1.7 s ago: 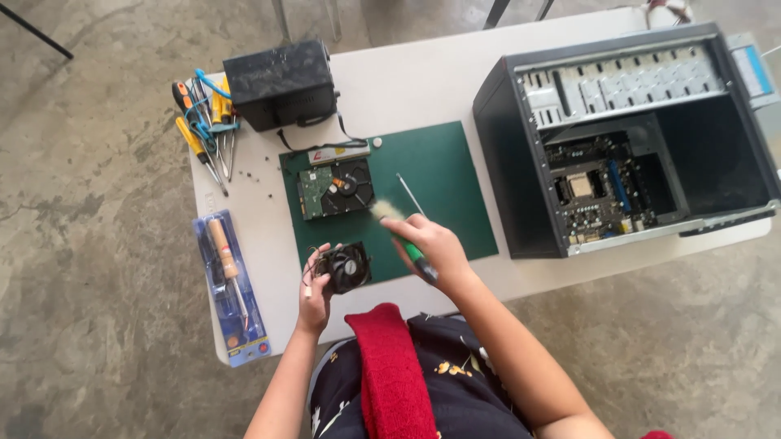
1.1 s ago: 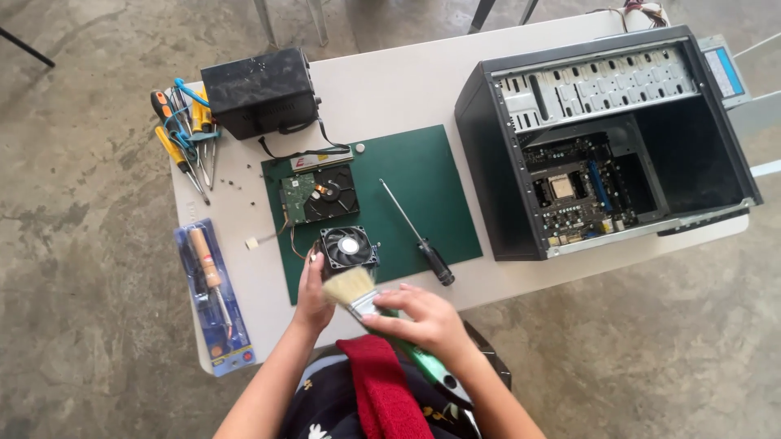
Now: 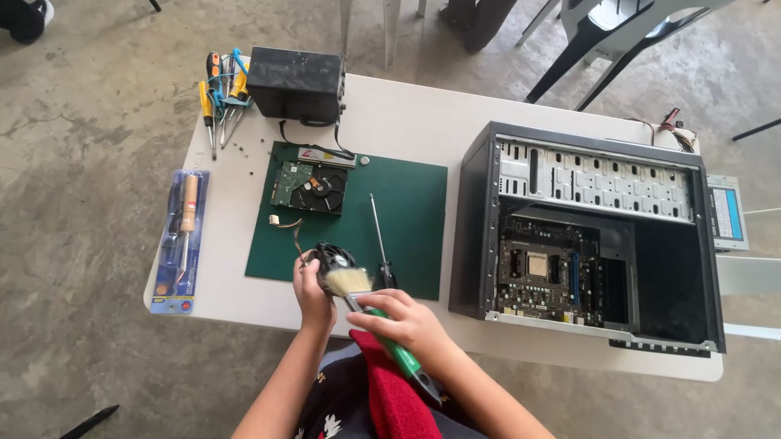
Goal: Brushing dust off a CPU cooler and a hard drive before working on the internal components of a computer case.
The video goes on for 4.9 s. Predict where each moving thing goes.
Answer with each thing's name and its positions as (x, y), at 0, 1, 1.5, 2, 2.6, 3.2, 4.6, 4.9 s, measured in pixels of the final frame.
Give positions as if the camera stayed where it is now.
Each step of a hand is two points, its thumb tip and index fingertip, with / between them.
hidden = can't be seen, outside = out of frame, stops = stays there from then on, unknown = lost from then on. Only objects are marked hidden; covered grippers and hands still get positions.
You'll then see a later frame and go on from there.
black CPU cooler with fan: (334, 266) (327, 273) (335, 274) (325, 273) (378, 296) (619, 279) (556, 252) (561, 249)
green-handled paintbrush: (383, 332) (413, 332) (392, 341) (410, 263) (437, 256) stops
left hand: (313, 263)/(317, 253) (299, 265)/(302, 257) (306, 269)/(310, 262) (290, 267)/(306, 248) (343, 289)/(364, 266) (553, 303)/(553, 277) (551, 239)/(562, 227) (556, 248)/(562, 238)
right hand: (368, 325)/(352, 317) (401, 328)/(386, 319) (379, 338)/(363, 329) (414, 265)/(402, 249) (382, 343)/(393, 262) (629, 304)/(622, 251) (552, 277)/(552, 238) (565, 265)/(565, 246)

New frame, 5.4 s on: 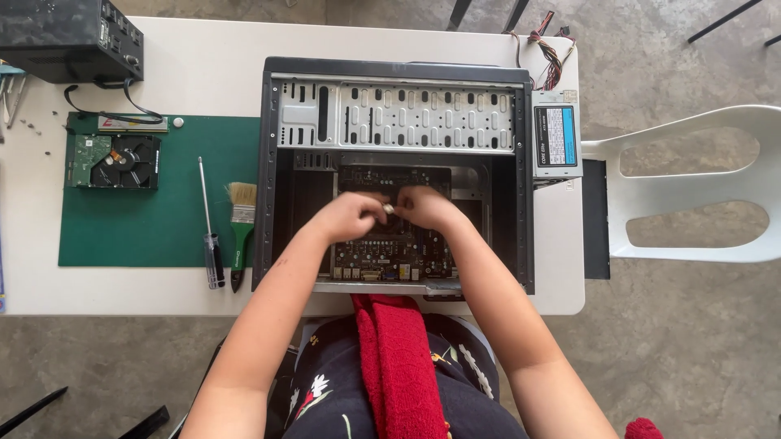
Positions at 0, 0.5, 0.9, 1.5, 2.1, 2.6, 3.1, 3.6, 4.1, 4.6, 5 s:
left hand: (370, 221)/(388, 226) (346, 213)/(349, 209) (349, 213)/(345, 213) (351, 215)/(346, 215) (351, 215)/(344, 219) (353, 215)/(346, 217) (350, 215)/(345, 217) stops
right hand: (393, 214)/(398, 210) (403, 219)/(403, 209) (403, 218)/(402, 211) (405, 216)/(404, 211) (407, 221)/(403, 216) (414, 221)/(403, 213) (410, 224)/(404, 214) stops

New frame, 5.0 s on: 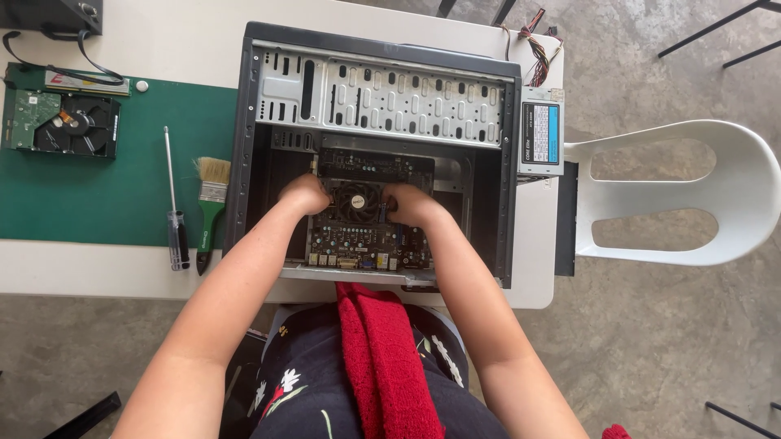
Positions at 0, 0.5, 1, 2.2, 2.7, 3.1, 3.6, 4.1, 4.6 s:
right hand: (390, 216)/(385, 201) (387, 214)/(384, 204) (387, 213)/(384, 204) (390, 211)/(385, 202) (389, 213)/(385, 206) (387, 214)/(386, 207) (388, 217)/(387, 206) (399, 209)/(387, 210) (384, 246)/(383, 194)

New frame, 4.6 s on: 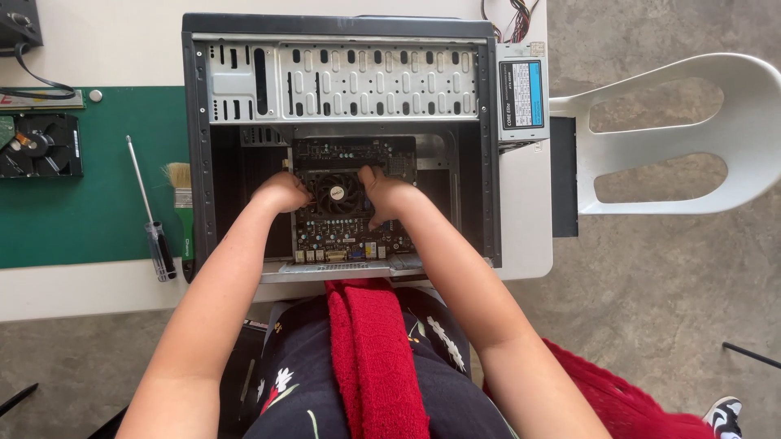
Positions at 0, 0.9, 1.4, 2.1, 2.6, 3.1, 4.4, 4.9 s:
right hand: (372, 234)/(366, 180) (380, 205)/(374, 192) (371, 203)/(373, 193) (383, 195)/(373, 204) (372, 199)/(369, 188) (375, 197)/(372, 189) (373, 194)/(367, 197) (365, 203)/(360, 180)

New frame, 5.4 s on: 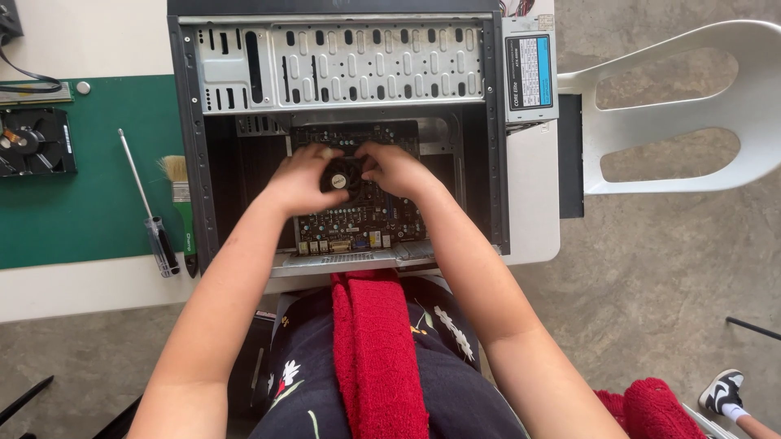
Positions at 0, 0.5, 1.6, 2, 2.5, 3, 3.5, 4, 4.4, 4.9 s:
left hand: (350, 195)/(342, 154) (336, 207)/(342, 159) (349, 202)/(337, 146) (264, 207)/(279, 187) (290, 181)/(309, 169) (303, 166)/(296, 163) (315, 165)/(306, 156) (307, 161)/(310, 166) (279, 145)/(281, 140) (256, 139)/(252, 126)
right hand: (363, 176)/(357, 157) (365, 174)/(357, 145) (372, 154)/(372, 147) (384, 146)/(379, 137) (367, 157)/(362, 150) (318, 182)/(304, 137) (317, 176)/(317, 155) (320, 172)/(316, 146) (306, 169)/(311, 162) (309, 173)/(308, 165)

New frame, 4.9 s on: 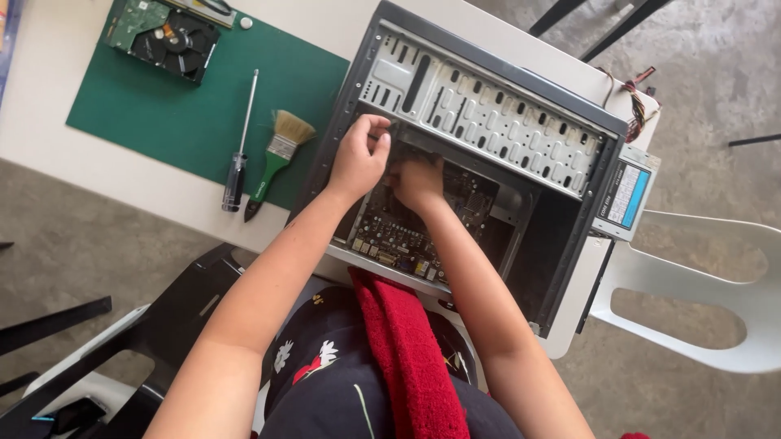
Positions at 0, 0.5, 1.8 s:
left hand: (386, 136)/(388, 125) (385, 136)/(388, 127) (396, 145)/(398, 145)
right hand: (394, 182)/(394, 175) (388, 179)/(397, 174) (590, 222)/(655, 190)

